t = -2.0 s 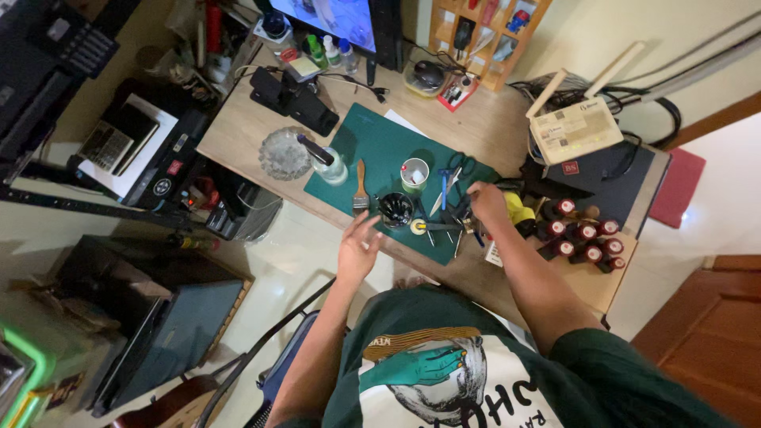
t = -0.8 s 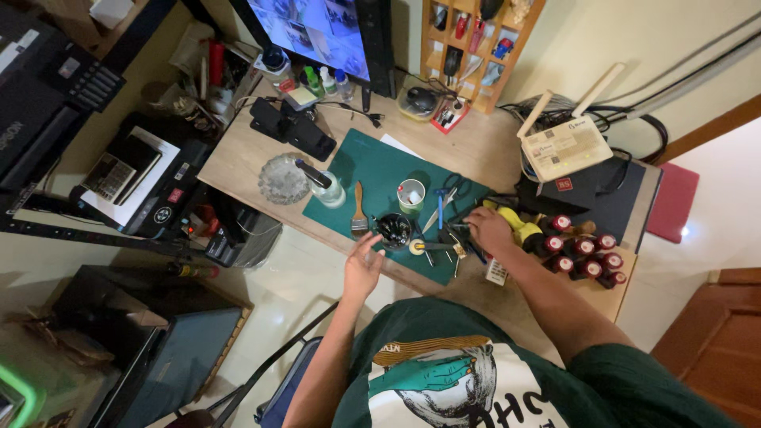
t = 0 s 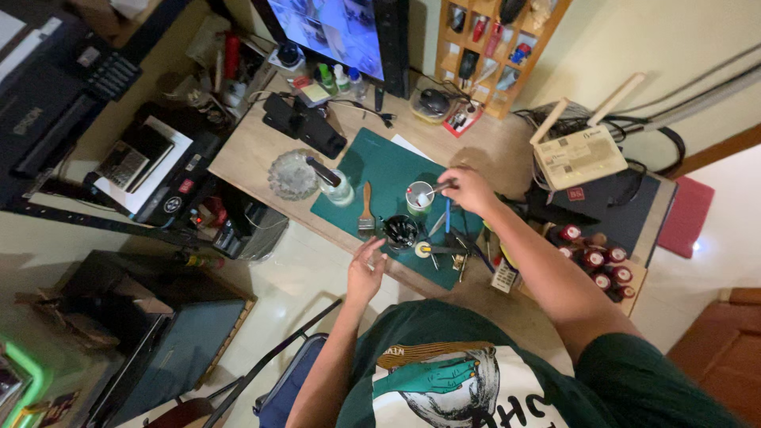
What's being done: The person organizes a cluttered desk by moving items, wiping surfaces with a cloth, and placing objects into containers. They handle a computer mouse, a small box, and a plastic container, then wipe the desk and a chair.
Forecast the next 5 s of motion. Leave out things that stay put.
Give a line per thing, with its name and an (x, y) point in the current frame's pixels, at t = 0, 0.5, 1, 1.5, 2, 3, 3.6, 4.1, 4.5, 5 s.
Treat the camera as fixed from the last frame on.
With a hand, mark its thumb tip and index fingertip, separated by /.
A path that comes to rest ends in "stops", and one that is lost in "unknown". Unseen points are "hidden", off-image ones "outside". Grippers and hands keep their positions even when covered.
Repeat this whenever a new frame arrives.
small red and grey tool: (435, 190) (421, 189) (417, 194) (417, 194) hidden hidden hidden hidden hidden hidden
short black tool: hidden hidden hidden (469, 196) (429, 189) (415, 190) (415, 190) (415, 190) hidden hidden
black pen: hidden hidden hidden hidden hidden hidden (456, 225) (456, 211) (403, 225) hidden
left hand: (384, 256)/(383, 239) (380, 256)/(377, 239) (379, 258)/(376, 241) (381, 255)/(379, 238) (382, 255)/(381, 238) (385, 254)/(384, 237) (379, 259)/(378, 242) (387, 250)/(384, 238) (385, 246)/(378, 225) (385, 244)/(379, 223)
right hand: (446, 194)/(443, 185) (432, 197)/(425, 194) (469, 182)/(467, 181) (468, 207)/(461, 202) (446, 187)/(436, 179) (478, 220)/(472, 221) (460, 226)/(472, 234) (456, 214)/(458, 211) (403, 226)/(402, 219) (424, 208)/(419, 201)

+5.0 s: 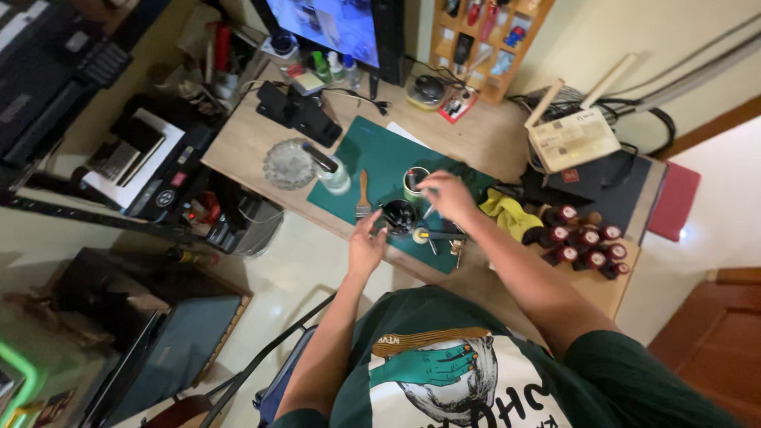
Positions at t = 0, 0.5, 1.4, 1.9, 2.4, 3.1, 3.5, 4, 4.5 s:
rotary cutter with yellow hub: (434, 235) (434, 235) (434, 235) (434, 235) (434, 235) (434, 235) (446, 227) (463, 200) (437, 156)
slim black pen: hidden (464, 222) (424, 221) (402, 206) hidden hidden hidden hidden hidden
left hand: (385, 231)/(379, 210) (396, 226)/(402, 218) (378, 197)/(374, 194) (374, 206)/(368, 203) (384, 206)/(381, 202) (390, 209)/(368, 184) (381, 230)/(358, 207) stops
right hand: (424, 194)/(419, 187) (479, 220)/(477, 215) (438, 228)/(436, 217) (418, 209)/(413, 191) (475, 217)/(470, 208) (496, 227)/(494, 220) (459, 238)/(458, 226) (478, 210)/(478, 203) (433, 167)/(439, 165)

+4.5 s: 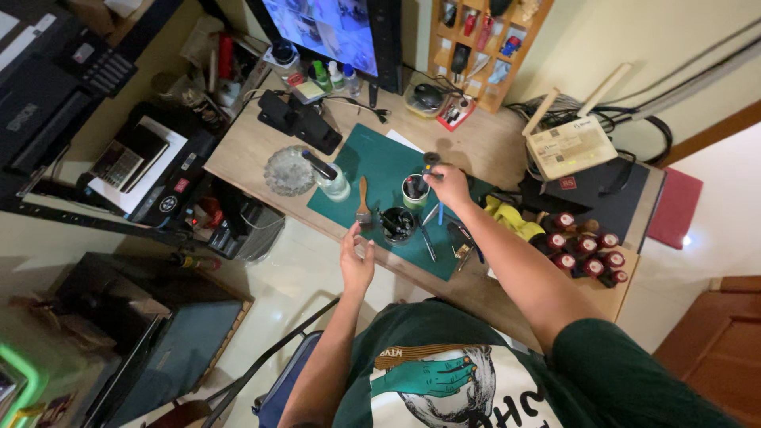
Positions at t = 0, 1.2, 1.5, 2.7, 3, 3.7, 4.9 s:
small black case: hidden (457, 233) (457, 233) (457, 233) (457, 233) (451, 230) (452, 175)
right hand: (425, 178)/(432, 176) (462, 223)/(463, 215) (473, 218)/(479, 215) (425, 174)/(419, 170) (438, 168)/(435, 163) (455, 235)/(459, 221) (438, 178)/(439, 170)

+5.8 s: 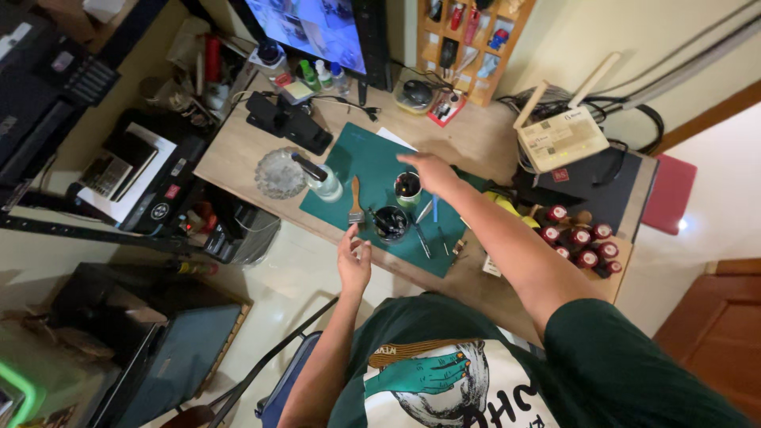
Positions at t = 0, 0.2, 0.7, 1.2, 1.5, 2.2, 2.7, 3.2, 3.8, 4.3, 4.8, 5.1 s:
blue razor: (435, 209) (435, 209) (435, 209) (435, 209) (435, 209) (439, 207) (452, 169) (416, 179) (415, 171) stops
blue utility knife: (480, 240) (480, 240) (466, 213) (451, 184) (424, 167) hidden hidden hidden hidden hidden hidden hidden
right hand: (421, 171)/(401, 158) (444, 165)/(435, 156) (484, 222)/(487, 224) (448, 189)/(449, 187) (424, 170)/(427, 163) (435, 197)/(445, 193) (452, 173)/(459, 172) (422, 183)/(427, 165) (416, 174)/(420, 168) (427, 180)/(427, 175) (469, 213)/(471, 212) (442, 233)/(452, 231)

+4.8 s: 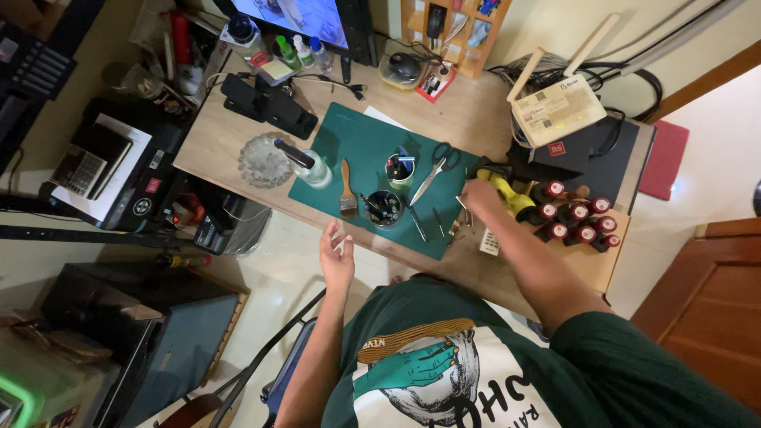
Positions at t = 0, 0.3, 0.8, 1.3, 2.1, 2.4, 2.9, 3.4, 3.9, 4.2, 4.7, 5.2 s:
silver and black pen: (417, 224) (417, 224) (417, 224) (417, 224) (417, 224) (411, 223) (390, 221) hidden hidden hidden hidden hidden
thin dark tool with pale tip: (439, 224) (438, 224) (426, 199) (414, 158) hidden hidden hidden hidden hidden hidden hidden hidden
thin metal rod tool: hidden hidden hidden hidden hidden hidden hidden hidden hidden hidden (458, 210) (464, 175)
left hand: (350, 238)/(334, 221) (350, 237)/(334, 220) (347, 241)/(331, 224) (349, 238)/(333, 223) (355, 238)/(340, 220) (353, 242)/(339, 224) (376, 237)/(370, 208) (370, 199)/(366, 189) (381, 198)/(379, 183) (384, 210)/(375, 177) (364, 212)/(329, 188) (369, 224)/(337, 203)
right hand: (459, 196)/(461, 195) (433, 218)/(443, 215) (429, 190)/(426, 191) (415, 160)/(414, 155) (416, 219)/(424, 215) (416, 236)/(424, 226) (415, 220)/(413, 210) (417, 210)/(414, 192) (475, 206)/(474, 194) (476, 193)/(473, 188) (456, 197)/(467, 196) (459, 188)/(467, 199)

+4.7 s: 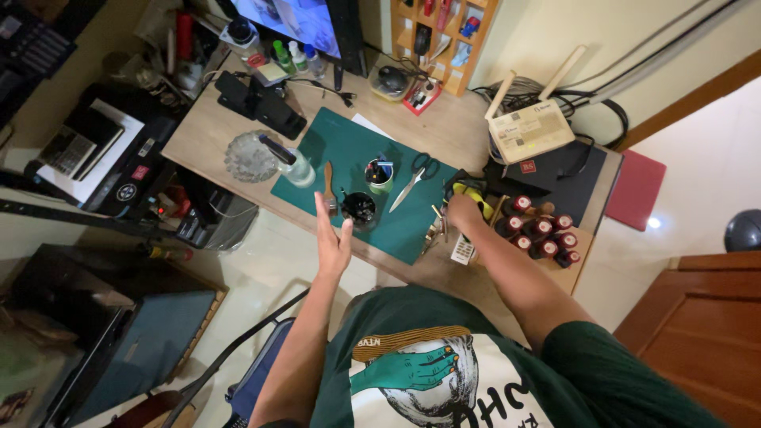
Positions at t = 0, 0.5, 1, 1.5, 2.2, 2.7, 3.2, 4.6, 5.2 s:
thin metal rod tool: (444, 222) (451, 188) (415, 156) (392, 168) hidden hidden hidden hidden hidden
small metal clipper: (430, 237) (430, 237) (430, 237) (430, 237) (430, 237) (431, 229) (419, 199) (370, 172) hidden
left hand: (349, 220)/(316, 195) (354, 231)/(323, 210) (355, 235)/(325, 212) (347, 244)/(318, 222) (354, 240)/(329, 217) (353, 243)/(327, 219) (349, 246)/(324, 222) (348, 248)/(323, 228) (344, 259)/(320, 237)
right hand: (442, 209)/(453, 209) (445, 200)/(453, 212) (413, 162)/(415, 155) (393, 172)/(391, 160) (432, 212)/(435, 200) (438, 216)/(438, 213) (424, 199)/(425, 199) (387, 173)/(386, 170) (391, 220)/(390, 210)

